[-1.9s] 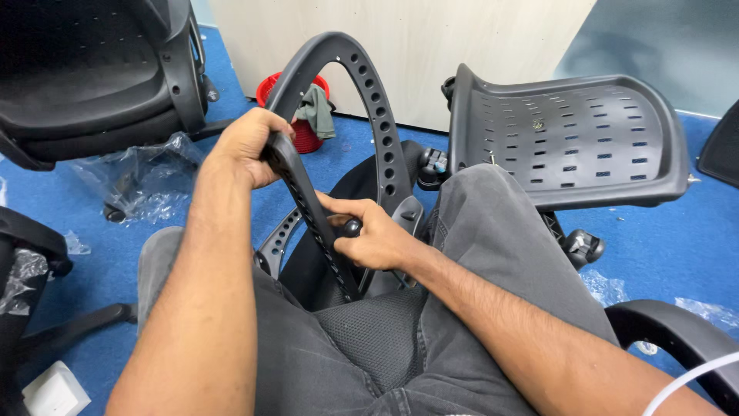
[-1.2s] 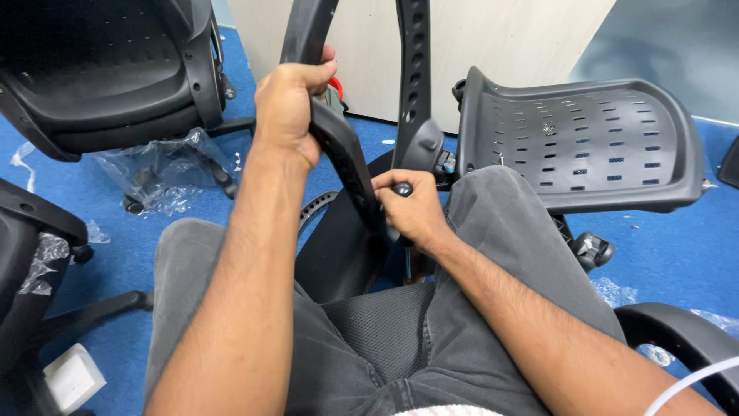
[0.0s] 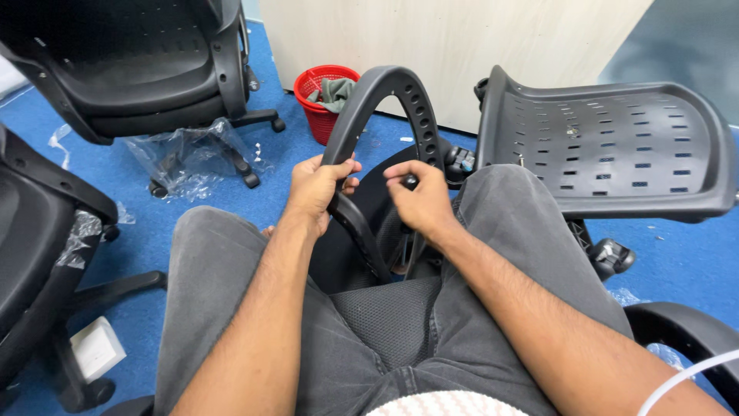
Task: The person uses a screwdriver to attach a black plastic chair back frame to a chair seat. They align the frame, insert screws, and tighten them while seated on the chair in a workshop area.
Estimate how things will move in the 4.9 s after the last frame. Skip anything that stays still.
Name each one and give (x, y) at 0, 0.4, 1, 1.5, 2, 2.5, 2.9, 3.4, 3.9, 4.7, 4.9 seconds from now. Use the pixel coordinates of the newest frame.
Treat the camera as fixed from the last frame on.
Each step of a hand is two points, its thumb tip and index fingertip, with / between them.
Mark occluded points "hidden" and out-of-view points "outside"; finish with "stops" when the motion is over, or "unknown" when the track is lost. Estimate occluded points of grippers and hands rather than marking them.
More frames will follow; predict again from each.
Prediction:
black plastic loop frame with holes: (375, 162) (362, 186) (365, 194) stops
black-handled screwdriver: (409, 191) (428, 182) (407, 188) (382, 206) (383, 203) (381, 198) (372, 207) (366, 214) (371, 197) (381, 193) (375, 203)
left hand: (352, 162)/(354, 160) (330, 179)/(316, 203) (331, 177)/(329, 207) (333, 175)/(327, 174) (340, 196)/(336, 184) (340, 195)/(335, 181) (349, 205)/(348, 202) (353, 220)/(327, 203) (352, 215)/(340, 204) stops
right hand: (392, 183)/(389, 176) (410, 182)/(410, 168) (429, 150)/(428, 160) (415, 196)/(389, 213) (396, 210)/(391, 206) (396, 204)/(388, 204) (382, 222)/(386, 205) (376, 213)/(368, 230) (370, 204)/(380, 192) (403, 209)/(387, 181) (376, 201)/(409, 191)

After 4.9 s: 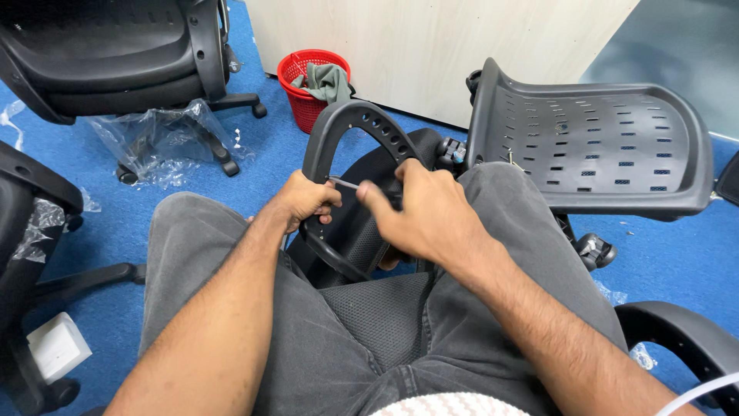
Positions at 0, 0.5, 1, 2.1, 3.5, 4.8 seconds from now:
black-handled screwdriver: (369, 192) (361, 190) (387, 194) (384, 185) (383, 184) (392, 196)
right hand: (371, 190)/(405, 180) (388, 212)/(367, 184) (401, 175)/(390, 201) (394, 184)/(415, 171) (414, 179)/(423, 188) (421, 200)/(420, 201)

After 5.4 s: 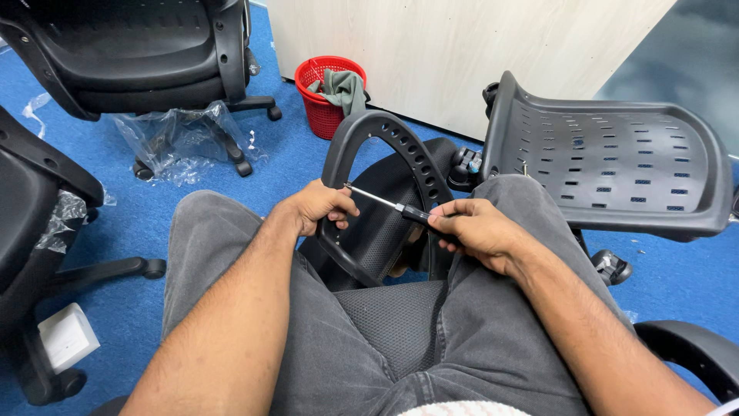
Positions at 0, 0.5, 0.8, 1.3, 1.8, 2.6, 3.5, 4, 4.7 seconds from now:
black-handled screwdriver: (408, 211) (409, 203) (414, 193) (402, 195) (405, 197) (400, 201) (395, 196) (399, 193) (436, 177)
right hand: (431, 219)/(429, 222) (442, 180)/(426, 208) (436, 202)/(439, 177) (414, 200)/(437, 167) (425, 194)/(422, 199) (427, 188)/(434, 208) (403, 203)/(415, 160) (402, 206)/(421, 170) (482, 158)/(477, 170)

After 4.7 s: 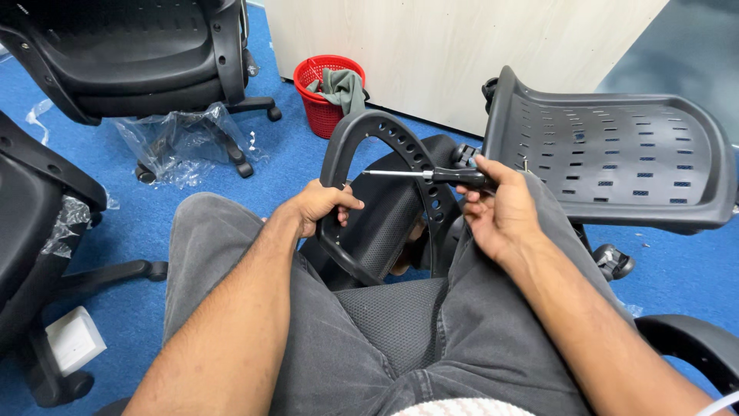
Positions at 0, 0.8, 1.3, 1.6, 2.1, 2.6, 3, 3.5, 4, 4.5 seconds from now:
black-handled screwdriver: (434, 174) (391, 224) (393, 220) (449, 177) (525, 153) (507, 140) (446, 170) (436, 194) (424, 186) (412, 190)
left hand: (361, 205)/(345, 201) (354, 212)/(348, 203) (356, 211)/(352, 203) (360, 204)/(343, 194) (361, 203)/(341, 198) (364, 190)/(344, 192) (357, 170)/(359, 184) (354, 176)/(340, 184) (357, 146)/(327, 132) (355, 143)/(339, 145)
right hand: (480, 154)/(476, 167) (350, 188)/(365, 197) (347, 182)/(371, 186) (456, 121)/(457, 125) (552, 135)/(550, 139) (546, 125)/(540, 130) (483, 141)/(466, 144) (469, 167)/(461, 176) (454, 173)/(436, 186) (439, 187)/(424, 199)

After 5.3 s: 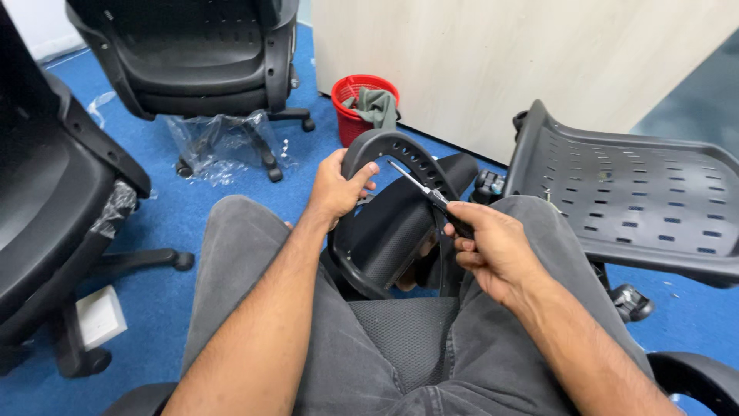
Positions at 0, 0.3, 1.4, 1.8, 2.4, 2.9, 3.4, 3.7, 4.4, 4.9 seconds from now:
black-handled screwdriver: (436, 200) (447, 188) (447, 160) (439, 169) (447, 173) (451, 185) (450, 176) (450, 176) (444, 178) (448, 172)
left hand: (376, 166)/(368, 161) (382, 166)/(375, 168) (388, 161)/(383, 162) (387, 162)/(383, 163) stops
right hand: (455, 206)/(449, 212) (465, 196)/(456, 199) (461, 158)/(467, 150) (465, 160)/(465, 194) (462, 191)/(463, 169) (492, 179)/(473, 195) (465, 195)/(464, 175) (481, 166)/(474, 179) (470, 172)/(481, 172) (474, 171)/(506, 147)

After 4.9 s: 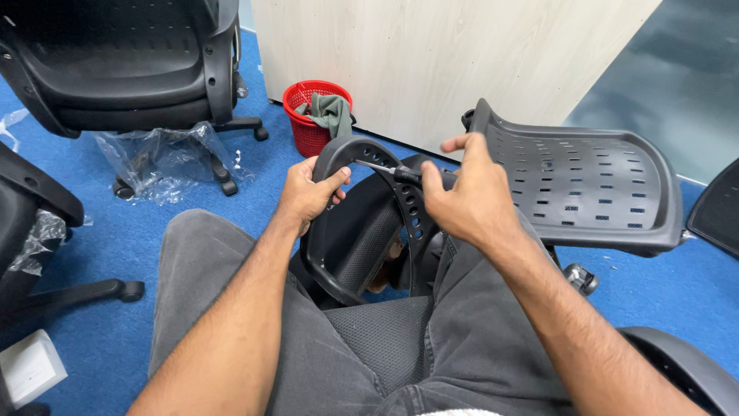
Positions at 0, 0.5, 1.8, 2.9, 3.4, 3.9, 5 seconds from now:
black-handled screwdriver: (404, 173) (406, 166) (406, 168) (416, 177) (412, 201) (414, 219) (381, 221)
right hand: (429, 171)/(457, 146) (418, 165)/(451, 128) (418, 167)/(451, 143) (439, 194)/(447, 175) (431, 225)/(432, 209) (427, 237)/(432, 214) (355, 162)/(360, 173)

